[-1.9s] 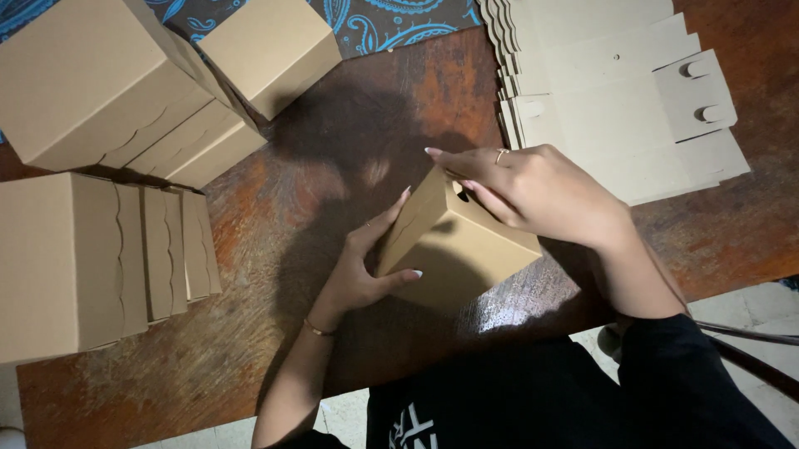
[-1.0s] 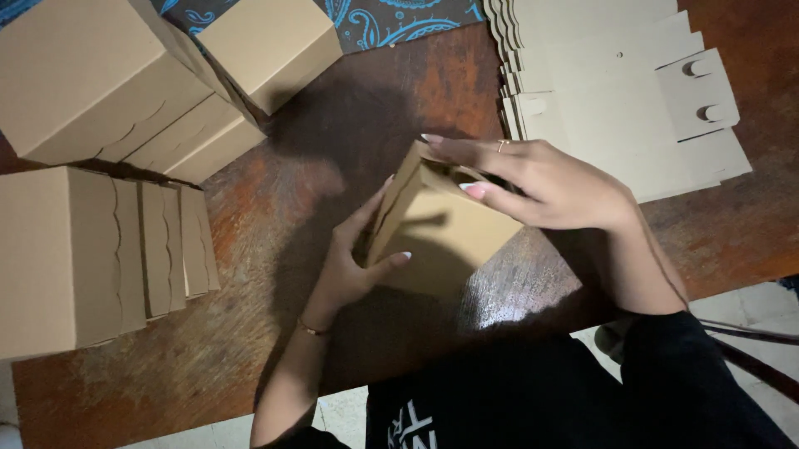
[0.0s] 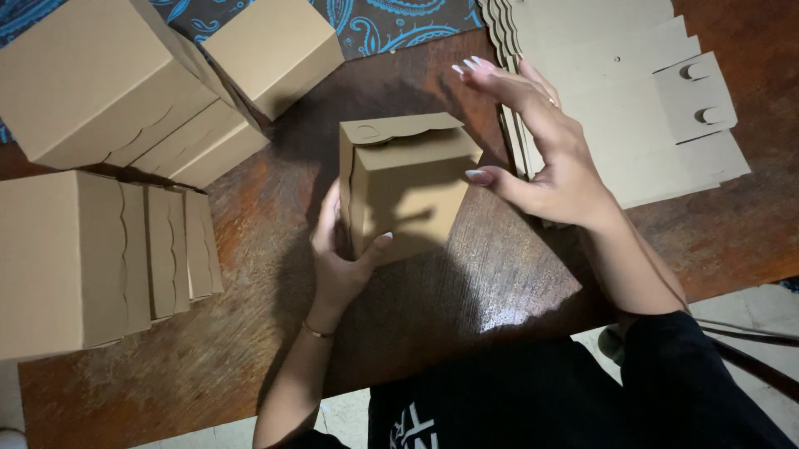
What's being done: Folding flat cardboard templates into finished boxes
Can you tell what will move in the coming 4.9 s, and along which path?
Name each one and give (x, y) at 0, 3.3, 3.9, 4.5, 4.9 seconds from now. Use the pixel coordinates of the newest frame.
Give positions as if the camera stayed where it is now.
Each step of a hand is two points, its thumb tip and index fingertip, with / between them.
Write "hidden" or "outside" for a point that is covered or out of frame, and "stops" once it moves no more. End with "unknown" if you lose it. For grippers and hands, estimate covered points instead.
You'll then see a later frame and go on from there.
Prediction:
folded brown cardboard box: (402, 185) (267, 34) stops
flat scalloped cardboard template: (621, 87) (621, 87) (635, 71) (641, 62) (576, 111)
left hand: (387, 234)/(343, 175) (418, 245)/(397, 195) (493, 53)/(519, 8) (551, 80)/(543, 102) (553, 130)/(554, 101)

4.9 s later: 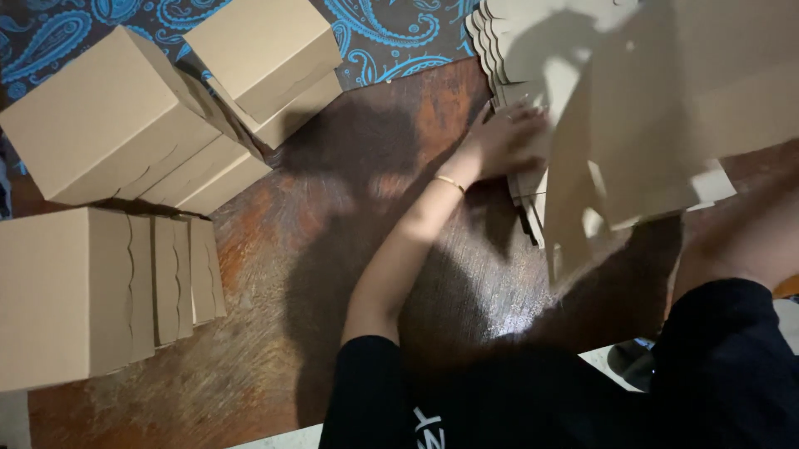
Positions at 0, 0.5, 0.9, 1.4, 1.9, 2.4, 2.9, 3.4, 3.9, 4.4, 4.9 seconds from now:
flat scalloped cardboard template: (560, 130) (499, 178) (427, 224) (417, 216) (419, 209) (414, 193) (414, 191) (408, 191) (385, 165) (391, 162) (393, 160)
left hand: (542, 147)/(543, 119) (346, 128)/(421, 132) (371, 206)/(346, 168) (444, 369)/(445, 299) (441, 333)/(440, 303) (425, 272)/(414, 248) (427, 278)/(403, 219) (332, 230)/(364, 214) (330, 213)/(322, 198) (350, 218)/(313, 186) (358, 233)/(316, 202)

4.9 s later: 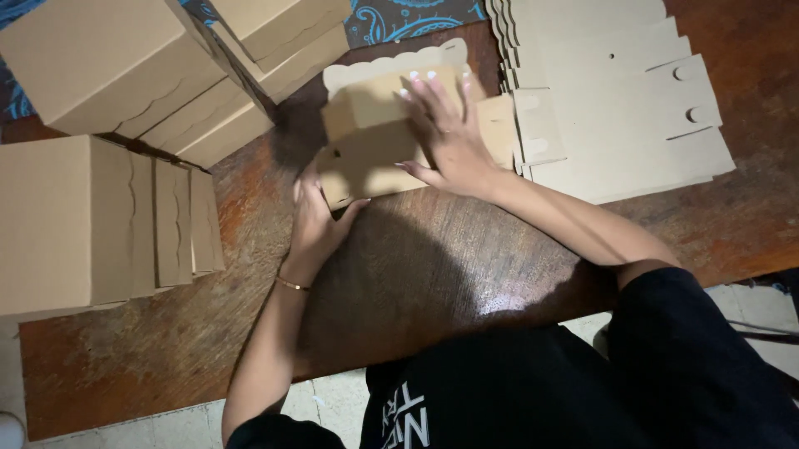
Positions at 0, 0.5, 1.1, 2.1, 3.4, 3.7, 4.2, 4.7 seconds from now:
flat scalloped cardboard template: (406, 128) (423, 173) (419, 176) (436, 204) (441, 233) (436, 242) (429, 227) (431, 222)
left hand: (365, 203)/(324, 168) (358, 221)/(362, 213) (333, 152)/(319, 130) (333, 162)/(363, 161) (409, 245)/(402, 175) (379, 170)/(386, 151) (416, 196)/(392, 138) (427, 196)/(389, 129)
right hand: (399, 163)/(400, 104) (527, 48)/(498, 33) (461, 89)/(480, 90) (490, 120)/(474, 131) (462, 256)/(432, 173) (459, 170)/(440, 124) (444, 120)/(450, 70) (438, 127)/(439, 78)

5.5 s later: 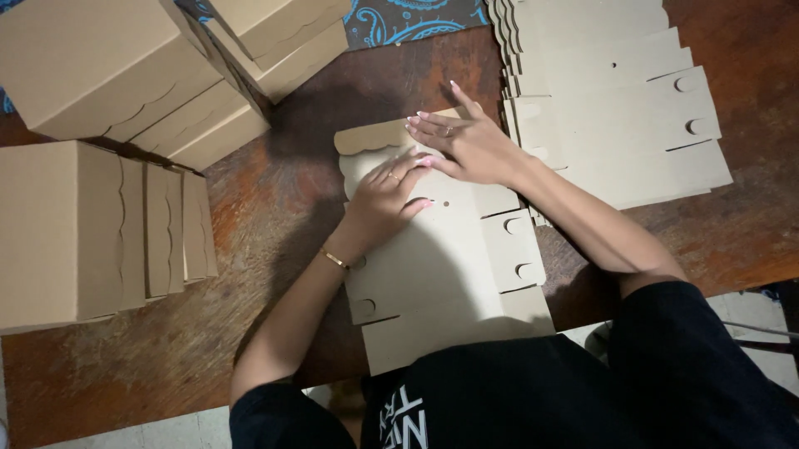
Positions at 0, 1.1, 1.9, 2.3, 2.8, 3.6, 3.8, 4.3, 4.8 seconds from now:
flat scalloped cardboard template: (434, 237) (422, 227) (417, 229) (418, 229) (408, 230) (434, 232) stops
left hand: (431, 203)/(428, 159) (406, 167)/(410, 160) (419, 106)/(420, 115) (416, 109)/(401, 81) (418, 148)/(383, 86) (421, 174)/(368, 108) (421, 171)/(373, 111) (396, 147)/(321, 98) (398, 153)/(377, 106)
right hand: (421, 164)/(408, 130) (462, 121)/(458, 80) (449, 123)/(452, 120) (451, 96)/(465, 105) (450, 108)/(459, 75) (419, 148)/(439, 82) (415, 161)/(422, 96) (419, 146)/(424, 93) (421, 145)/(424, 93)

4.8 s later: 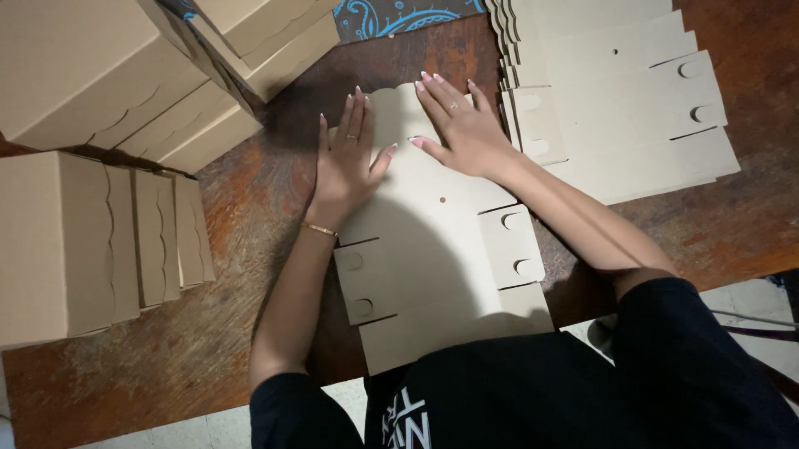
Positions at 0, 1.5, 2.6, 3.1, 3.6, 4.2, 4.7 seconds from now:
flat scalloped cardboard template: (427, 224) (428, 225) (425, 206) (423, 204) (426, 204) (418, 202) (419, 199)
left hand: (392, 148)/(369, 100) (403, 153)/(368, 102) (446, 233)/(430, 168) (445, 234)/(426, 165) (446, 234)/(437, 170) (435, 226)/(438, 169) (449, 239)/(432, 171)
right hand: (415, 140)/(417, 85) (409, 144)/(414, 90) (486, 167)/(478, 124) (446, 224)/(445, 166) (486, 183)/(504, 181) (460, 233)/(467, 201) (459, 219)/(467, 210)

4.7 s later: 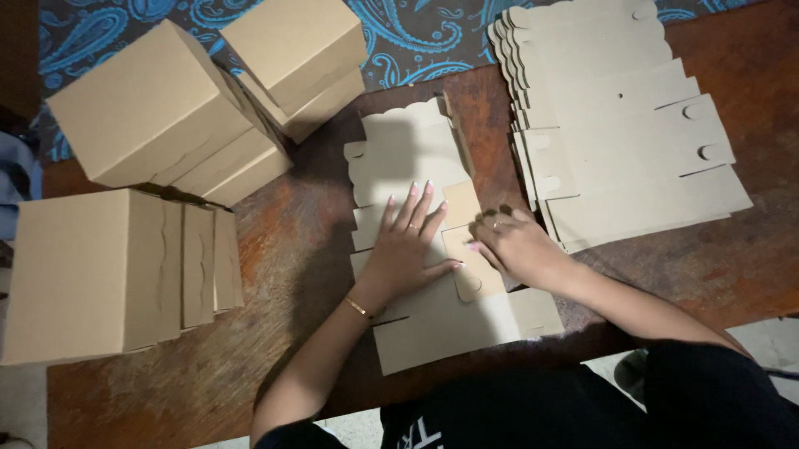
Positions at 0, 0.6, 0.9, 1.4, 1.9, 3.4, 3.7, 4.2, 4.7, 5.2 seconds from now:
flat scalloped cardboard template: (434, 232) (425, 233) (428, 235) (424, 234) (423, 233) (418, 230) (419, 231) (418, 228) (434, 219) (437, 222)
left hand: (463, 270)/(447, 205) (463, 270)/(447, 206) (462, 271)/(446, 207) (461, 270)/(446, 205) (441, 252)/(434, 199) (406, 311)/(346, 285) (391, 321)/(332, 286) (447, 321)/(424, 265) (466, 307)/(441, 252) (417, 277)/(417, 253)
right hand: (473, 251)/(480, 243) (501, 306)/(476, 297) (490, 312)/(476, 319) (495, 318)/(477, 311) (447, 314)/(438, 240) (442, 305)/(437, 235) (442, 304)/(436, 234) (444, 304)/(436, 238) (451, 331)/(424, 268) (440, 315)/(424, 257)

